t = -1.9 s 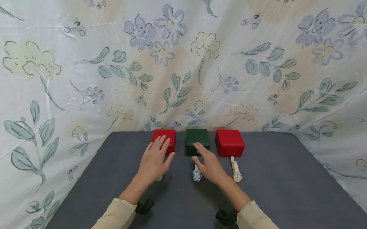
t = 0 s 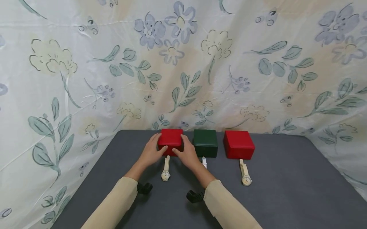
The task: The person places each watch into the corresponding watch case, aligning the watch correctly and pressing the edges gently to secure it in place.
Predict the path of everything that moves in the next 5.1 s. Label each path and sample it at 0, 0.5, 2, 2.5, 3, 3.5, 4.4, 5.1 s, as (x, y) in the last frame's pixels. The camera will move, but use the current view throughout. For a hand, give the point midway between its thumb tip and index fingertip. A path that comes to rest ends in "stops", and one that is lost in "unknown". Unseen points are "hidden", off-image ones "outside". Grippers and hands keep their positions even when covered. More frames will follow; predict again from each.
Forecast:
white watch cushion: hidden hidden (171, 143) (171, 143) (171, 143) (171, 141) (161, 144) (157, 149)
left hand: (165, 141) (166, 142) (164, 129) (168, 140) (172, 143) (172, 142) (162, 143) (157, 147)

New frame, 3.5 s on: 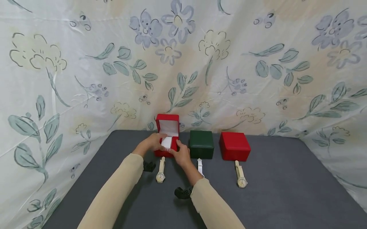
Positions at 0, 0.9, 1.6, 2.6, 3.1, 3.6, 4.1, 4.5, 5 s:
cream wristwatch: (161, 177) (161, 177) (161, 177) (161, 177) (160, 177) (161, 175) (165, 174) (167, 174) (164, 154)
white watch cushion: (166, 142) (156, 145) (152, 151) (152, 154) (153, 159) (154, 164) (159, 165) (161, 166) (156, 152)
left hand: (167, 143) (157, 145) (152, 149) (153, 152) (153, 156) (155, 161) (161, 162) (165, 166) (159, 151)
right hand: (174, 144) (174, 145) (171, 148) (160, 172) (160, 169) (164, 162) (167, 160) (168, 159) (170, 152)

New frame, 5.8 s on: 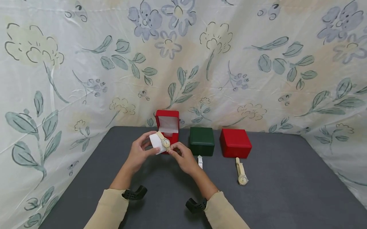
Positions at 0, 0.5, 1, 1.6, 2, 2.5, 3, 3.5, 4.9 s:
cream wristwatch: (166, 143) (165, 143) (165, 141) (172, 151) (172, 151) (173, 148) (173, 149) (169, 147) (167, 136)
white watch cushion: (158, 143) (159, 143) (158, 141) (167, 150) (169, 150) (170, 149) (171, 150) (167, 149) (166, 139)
left hand: (159, 141) (160, 140) (160, 139) (166, 147) (169, 148) (170, 148) (171, 150) (167, 148) (165, 137)
right hand: (170, 152) (171, 149) (170, 149) (171, 148) (171, 148) (171, 146) (171, 147) (172, 145) (172, 142)

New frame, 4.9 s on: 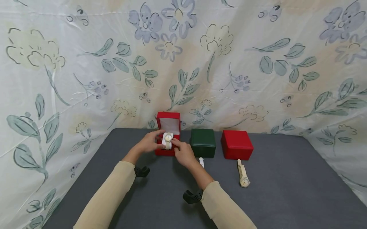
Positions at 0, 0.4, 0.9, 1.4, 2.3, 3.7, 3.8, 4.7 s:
left hand: (166, 139) (166, 141) (166, 141) (156, 121) (161, 119) (159, 127) (159, 127) (161, 135)
right hand: (173, 144) (171, 146) (171, 147) (172, 148) (177, 140) (178, 130) (178, 131) (176, 140)

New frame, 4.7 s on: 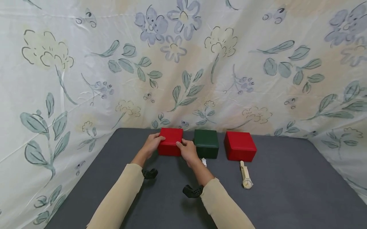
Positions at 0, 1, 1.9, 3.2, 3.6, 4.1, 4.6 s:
left hand: (164, 135) (187, 128) (201, 141) (200, 128) (200, 129) (207, 145) (209, 142)
right hand: (179, 140) (205, 131) (216, 140) (215, 147) stops

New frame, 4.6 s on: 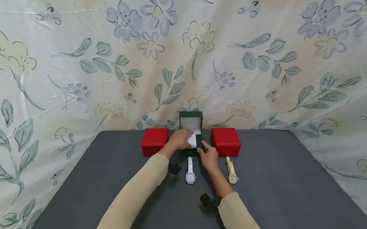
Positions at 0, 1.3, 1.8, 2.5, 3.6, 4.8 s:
white wristwatch: (190, 177) (190, 177) (190, 177) (192, 176) (194, 163) (184, 143)
white watch cushion: (192, 141) (180, 153) (180, 152) (181, 156) (183, 164) (178, 146)
left hand: (194, 140) (183, 151) (182, 151) (183, 155) (187, 162) (180, 145)
right hand: (201, 144) (200, 140) (190, 166) (190, 171) (191, 162) (188, 156)

